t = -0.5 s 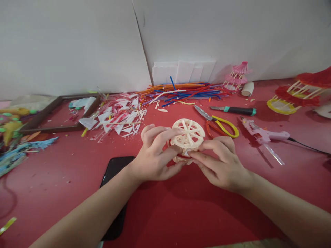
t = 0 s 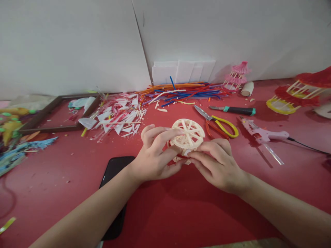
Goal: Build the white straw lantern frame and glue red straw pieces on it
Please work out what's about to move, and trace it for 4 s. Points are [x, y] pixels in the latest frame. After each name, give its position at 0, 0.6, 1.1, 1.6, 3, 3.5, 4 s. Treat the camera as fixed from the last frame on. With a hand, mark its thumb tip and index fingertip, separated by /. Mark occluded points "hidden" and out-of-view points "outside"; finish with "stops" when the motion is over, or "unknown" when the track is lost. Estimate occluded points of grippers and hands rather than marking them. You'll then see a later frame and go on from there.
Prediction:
red and yellow scissors: [215, 122] [215, 122] [215, 122] [215, 122] [246, 193] [242, 188] [241, 188]
right hand: [194, 158]/[190, 154] [194, 158]/[190, 154] [194, 156]/[189, 154] [193, 161]/[189, 155] [249, 207]/[246, 207] [244, 193]/[241, 200] [237, 193]/[252, 207]

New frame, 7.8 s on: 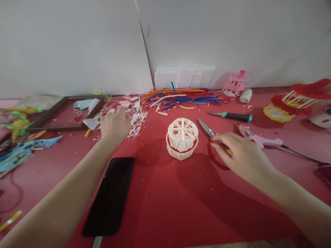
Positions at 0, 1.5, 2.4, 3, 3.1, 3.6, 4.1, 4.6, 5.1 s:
white straw lantern frame: [182, 138] [184, 138] [187, 140] [187, 141] [188, 142] [187, 143] [184, 141] [187, 143] [189, 144]
left hand: [128, 117]/[130, 113] [180, 156]/[174, 152] [182, 158]/[176, 156] [180, 159]/[177, 156] [180, 159]/[178, 157] [174, 159]/[174, 156] [179, 161]/[180, 155] [176, 158]/[177, 156] [172, 156]/[176, 157]
right hand: [217, 144]/[216, 143] [192, 159]/[185, 153] [192, 160]/[187, 158] [190, 161]/[188, 160] [192, 160]/[188, 160] [196, 167]/[194, 165] [196, 160]/[195, 153] [197, 159]/[195, 155] [199, 159]/[194, 159]

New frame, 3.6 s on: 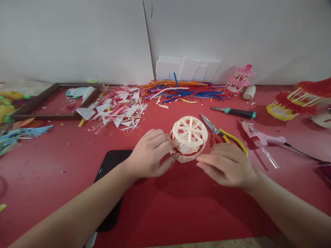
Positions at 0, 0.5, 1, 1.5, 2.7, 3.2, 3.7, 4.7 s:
white straw lantern frame: [189, 138] [186, 136] [189, 138] [191, 139] [185, 143] [186, 140] [183, 138] [178, 142]
long white straw: [169, 88] [169, 88] [169, 88] [169, 88] hidden hidden hidden [164, 96]
left hand: [175, 154]/[176, 150] [180, 155]/[181, 149] [178, 152]/[179, 150] [174, 150]/[177, 151] [178, 155]/[163, 124] [184, 163]/[178, 124] [179, 154]/[171, 122] [179, 162]/[165, 122]
right hand: [199, 162]/[196, 160] [199, 155]/[197, 147] [200, 154]/[197, 150] [202, 154]/[197, 154] [198, 163]/[201, 135] [198, 149]/[199, 137] [200, 153]/[196, 144] [156, 100]/[155, 93]

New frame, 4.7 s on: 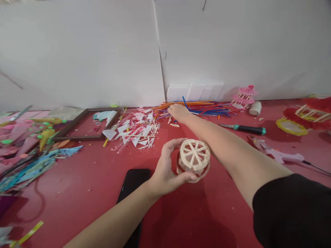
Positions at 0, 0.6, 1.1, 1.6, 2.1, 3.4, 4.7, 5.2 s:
white straw lantern frame: [194, 159] [194, 160] [195, 158] [197, 157] [199, 156] [201, 157] [201, 155] [206, 156]
long white straw: [175, 114] [200, 119] [256, 169] [236, 131] [255, 153] [252, 160] [254, 184] [254, 184]
pink hot glue gun: [277, 155] [277, 155] [277, 155] [277, 155] hidden hidden hidden [280, 141]
left hand: [197, 180]/[182, 142] [195, 175]/[184, 142] [198, 168]/[187, 141] [207, 164]/[193, 141] [204, 164]/[199, 154] [199, 162]/[199, 161] [210, 170]/[197, 142] [208, 173]/[201, 143]
right hand: [168, 118]/[167, 112] [202, 121]/[203, 122] [234, 159]/[239, 160] [216, 122]/[214, 123] [220, 145]/[215, 148] [222, 162]/[208, 164] [252, 151]/[241, 148] [286, 144]/[283, 134]

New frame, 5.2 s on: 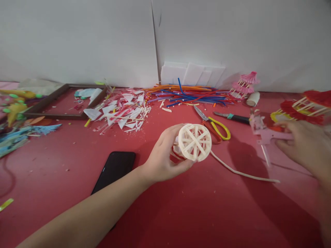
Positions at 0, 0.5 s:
pink hot glue gun: [269, 134] [271, 179]
right hand: [274, 136]/[274, 126] [253, 170]/[244, 161]

